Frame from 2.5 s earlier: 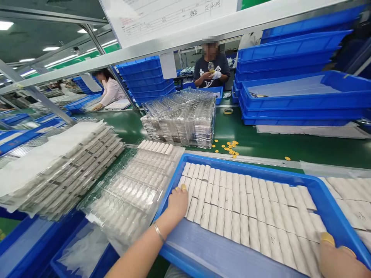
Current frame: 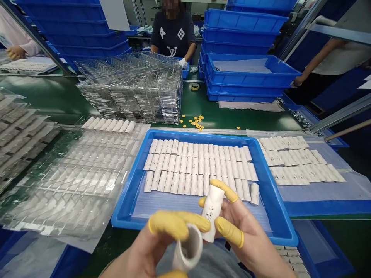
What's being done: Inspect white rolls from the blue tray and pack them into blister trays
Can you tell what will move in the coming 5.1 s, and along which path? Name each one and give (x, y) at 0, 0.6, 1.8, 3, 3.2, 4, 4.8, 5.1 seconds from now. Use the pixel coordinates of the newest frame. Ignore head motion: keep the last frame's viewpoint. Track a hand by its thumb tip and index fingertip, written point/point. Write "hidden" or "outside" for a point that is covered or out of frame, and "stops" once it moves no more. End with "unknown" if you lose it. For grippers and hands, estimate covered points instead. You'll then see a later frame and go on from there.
white roll: (188, 247) (188, 222) (194, 221) (195, 226) (194, 225) (188, 218) (176, 205) (192, 215)
white roll: (212, 212) (209, 224) (210, 221) (211, 225) (209, 223) (207, 221) (228, 224) (212, 219)
left hand: (186, 272)/(187, 225) (181, 223)/(187, 188) (187, 217)/(189, 186) (189, 224)/(190, 186) (191, 230)/(191, 188) (192, 231)/(191, 195) (180, 215)/(170, 200) (198, 225)/(191, 207)
right hand: (218, 217)/(211, 183) (221, 234)/(213, 186) (221, 218)/(213, 186) (222, 224)/(213, 187) (219, 228)/(211, 188) (206, 233)/(207, 203) (226, 232)/(238, 224) (210, 229)/(224, 212)

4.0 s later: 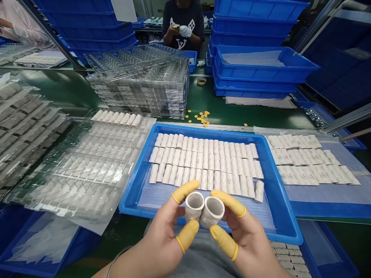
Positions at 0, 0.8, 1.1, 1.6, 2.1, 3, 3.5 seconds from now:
white roll: (194, 208) (182, 196) (197, 205) (199, 222) (199, 222) (195, 219) (198, 219)
white roll: (212, 212) (235, 216) (218, 211) (215, 222) stops
left hand: (197, 221)/(196, 186) (185, 205)/(176, 190) (204, 215)/(197, 199) (202, 229)/(196, 185) (197, 223)/(196, 185) (193, 223)/(192, 183) (193, 221)/(193, 184)
right hand: (211, 223)/(213, 195) (230, 224)/(244, 216) (215, 220)/(230, 204) (229, 227)/(222, 187) (224, 233)/(218, 189) (227, 224)/(219, 187) (229, 219)/(221, 185)

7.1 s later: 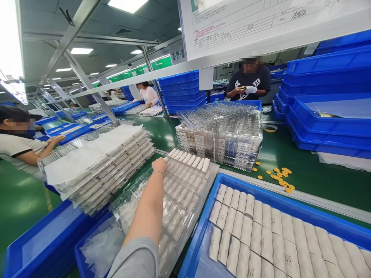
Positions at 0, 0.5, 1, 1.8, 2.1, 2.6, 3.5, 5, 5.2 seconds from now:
left hand: (167, 162)/(164, 159) (207, 168)/(206, 162) (271, 246)/(265, 218) unknown

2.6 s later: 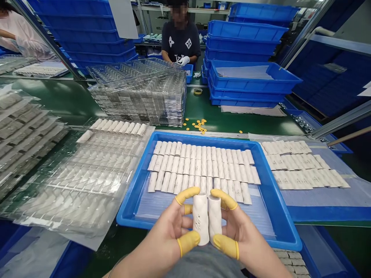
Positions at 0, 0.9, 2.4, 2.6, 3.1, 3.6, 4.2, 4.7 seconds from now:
white roll: (201, 219) (200, 220) (199, 224) (198, 224) (197, 222) (200, 223) (201, 224) (203, 229)
white roll: (215, 219) (216, 224) (214, 222) (214, 221) (213, 221) (214, 222) (215, 222) (221, 227)
left hand: (204, 234)/(199, 191) (196, 235)/(195, 187) (197, 234)/(195, 190) (194, 226)/(194, 188) (194, 227)/(194, 188) (196, 226)/(196, 188) (196, 226)/(198, 190) (204, 235)/(210, 213)
right hand: (210, 235)/(209, 193) (223, 221)/(211, 190) (222, 228)/(214, 188) (224, 222)/(217, 189) (224, 225)/(217, 188) (223, 221)/(215, 189) (220, 224)/(214, 189) (212, 229)/(214, 210)

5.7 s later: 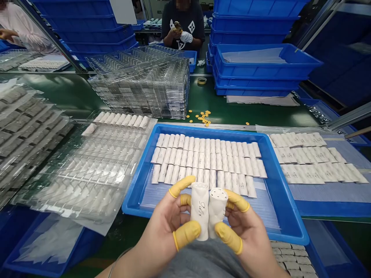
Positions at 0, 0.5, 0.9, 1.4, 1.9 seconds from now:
white roll: (200, 211) (201, 222) (203, 224) (203, 219) (205, 221)
white roll: (217, 212) (217, 221) stops
left hand: (199, 222)/(193, 178) (199, 237)/(197, 184) (198, 231)/(196, 183) (199, 231)/(198, 185) (198, 227)/(198, 185)
right hand: (218, 222)/(221, 194) (227, 229)/(221, 185) (229, 227)/(223, 186) (227, 228)/(223, 186) (229, 223)/(223, 186)

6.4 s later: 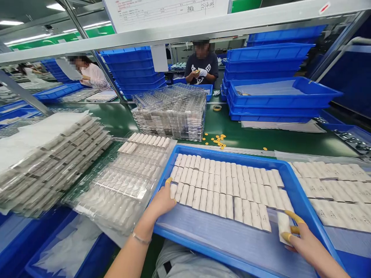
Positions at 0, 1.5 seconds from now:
white roll: (173, 192) (215, 233)
white roll: (285, 229) (230, 238)
left hand: (180, 195)/(178, 184) (222, 255)/(215, 200)
right hand: (285, 224)/(285, 210) (241, 238)/(232, 206)

